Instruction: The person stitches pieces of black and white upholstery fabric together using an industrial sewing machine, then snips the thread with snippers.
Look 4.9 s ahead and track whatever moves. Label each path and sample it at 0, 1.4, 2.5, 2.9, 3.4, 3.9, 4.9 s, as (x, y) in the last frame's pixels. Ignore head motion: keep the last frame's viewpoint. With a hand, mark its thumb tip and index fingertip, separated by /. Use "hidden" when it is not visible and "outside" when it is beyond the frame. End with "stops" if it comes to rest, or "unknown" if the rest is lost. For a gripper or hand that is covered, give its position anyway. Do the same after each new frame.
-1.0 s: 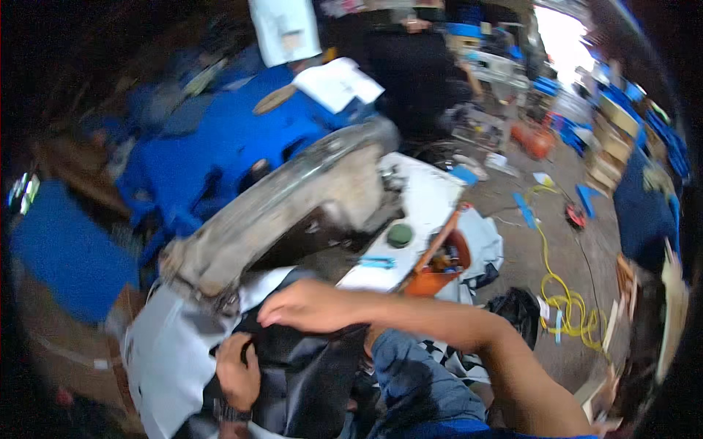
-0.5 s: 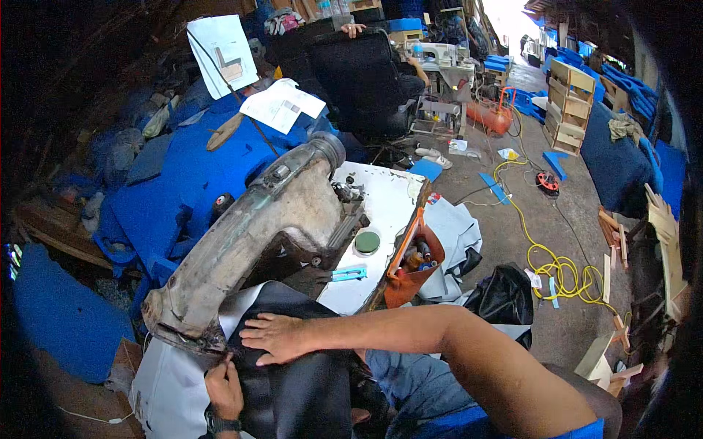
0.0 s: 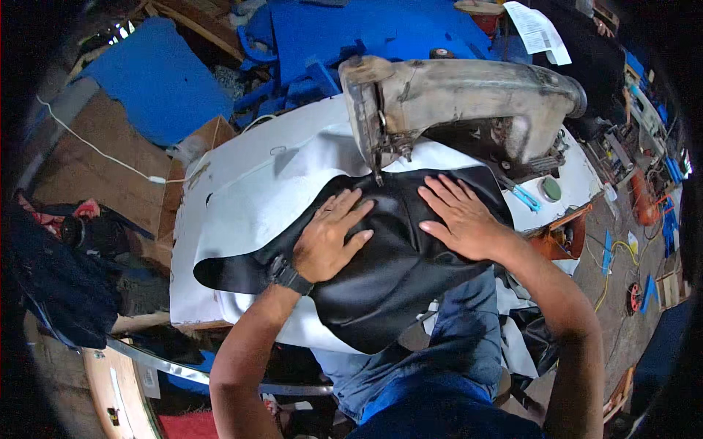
black and white upholstery fabric: (346, 241) (348, 177) (377, 240) (345, 240) (342, 232) (338, 232) (353, 229)
left hand: (363, 228)/(364, 200) (374, 226)/(378, 206) (406, 247)/(398, 221) (400, 256)/(369, 196) (384, 224)/(352, 168) (387, 254)/(379, 222) (361, 236)/(368, 221)
right hand: (425, 224)/(425, 185) (299, 168)/(326, 181) (519, 254)/(520, 243) (403, 238)/(399, 201) (396, 199)/(396, 164) (396, 226)/(385, 205) (387, 232)/(383, 217)

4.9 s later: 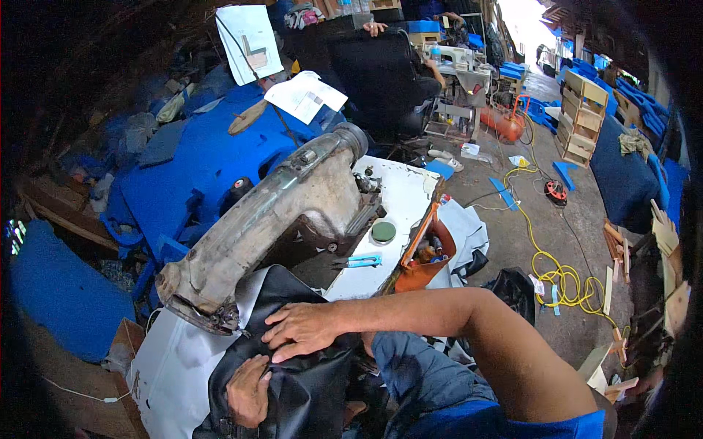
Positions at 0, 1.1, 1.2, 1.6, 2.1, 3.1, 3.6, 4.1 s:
sewing machine handwheel: (350, 139) (350, 139) (350, 139) (350, 139) (350, 139) (350, 139) (369, 111) (378, 121)
left hand: (267, 375)/(265, 361) (286, 372)/(277, 356) (287, 371)/(277, 357) (289, 379)/(274, 361) (261, 355)/(255, 339) (270, 362)/(256, 345) (272, 360)/(254, 342) (271, 363)/(264, 348)
right hand: (280, 362)/(276, 348) (382, 248)/(373, 231) (349, 293)/(330, 277) (302, 376)/(282, 354) (279, 342)/(266, 323) (294, 313)/(284, 303) (350, 100)/(346, 98) (376, 108)/(371, 106)

